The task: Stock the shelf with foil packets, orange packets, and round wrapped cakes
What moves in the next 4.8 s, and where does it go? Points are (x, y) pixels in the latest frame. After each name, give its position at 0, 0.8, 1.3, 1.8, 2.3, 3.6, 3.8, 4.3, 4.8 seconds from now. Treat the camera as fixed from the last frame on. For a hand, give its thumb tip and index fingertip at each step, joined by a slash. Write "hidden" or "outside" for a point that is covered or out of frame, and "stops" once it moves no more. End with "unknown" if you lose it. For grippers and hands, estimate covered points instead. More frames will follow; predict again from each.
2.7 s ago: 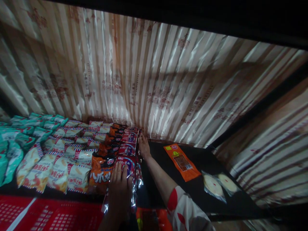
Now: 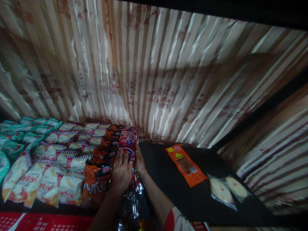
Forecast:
red foil snack packets: (126, 164) (126, 172) (124, 172) (124, 172) (123, 173) (121, 177) (120, 174) (120, 173) (121, 171)
left hand: (129, 162)/(127, 152) (129, 164)/(125, 153) (126, 163)/(123, 153) (126, 162)/(123, 153) (125, 163)/(125, 154) (121, 200)/(118, 183) (122, 195)/(118, 179) (122, 192)/(119, 177) (122, 186)/(120, 172)
right hand: (137, 150)/(136, 145) (145, 173)/(142, 162) (138, 175)/(137, 165) (137, 176)/(135, 165) (132, 171)/(134, 167) (129, 173)/(132, 168) (128, 169)/(131, 165) (128, 167)/(131, 160) (128, 164)/(131, 156)

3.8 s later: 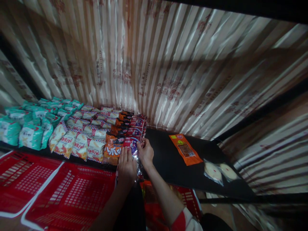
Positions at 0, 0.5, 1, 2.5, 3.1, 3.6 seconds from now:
left hand: (134, 159)/(131, 149) (134, 157)/(132, 147) (134, 154)/(132, 144) (135, 147)/(133, 140) (139, 154)/(139, 145) (165, 189)/(170, 176)
right hand: (139, 143)/(141, 141) (139, 142)/(141, 138) (139, 139)/(141, 135) (140, 141)/(142, 137) (144, 145)/(146, 141) (170, 174)/(167, 167)

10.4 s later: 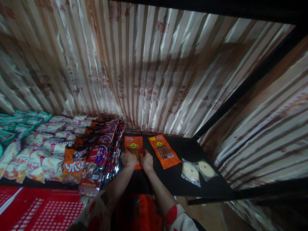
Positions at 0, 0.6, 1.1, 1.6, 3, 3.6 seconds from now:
orange snack packet: (134, 152) (133, 142) (132, 138) (133, 137) (132, 137) (131, 140)
left hand: (130, 155)/(127, 151) (131, 144)/(129, 142) (131, 141)/(128, 138) (133, 143)/(128, 138) (133, 144)/(131, 139) (135, 162)/(136, 159)
right hand: (142, 154)/(141, 153) (140, 145)/(140, 144) (139, 140)/(140, 140) (140, 140)/(141, 137) (140, 141)/(140, 139) (142, 160)/(139, 156)

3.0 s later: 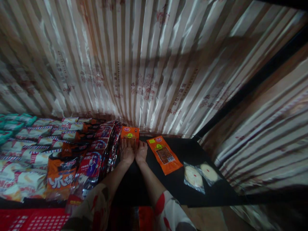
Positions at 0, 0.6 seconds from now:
left hand: (131, 149)/(128, 142) (133, 170)/(134, 165)
right hand: (138, 145)/(138, 142) (141, 167)/(137, 162)

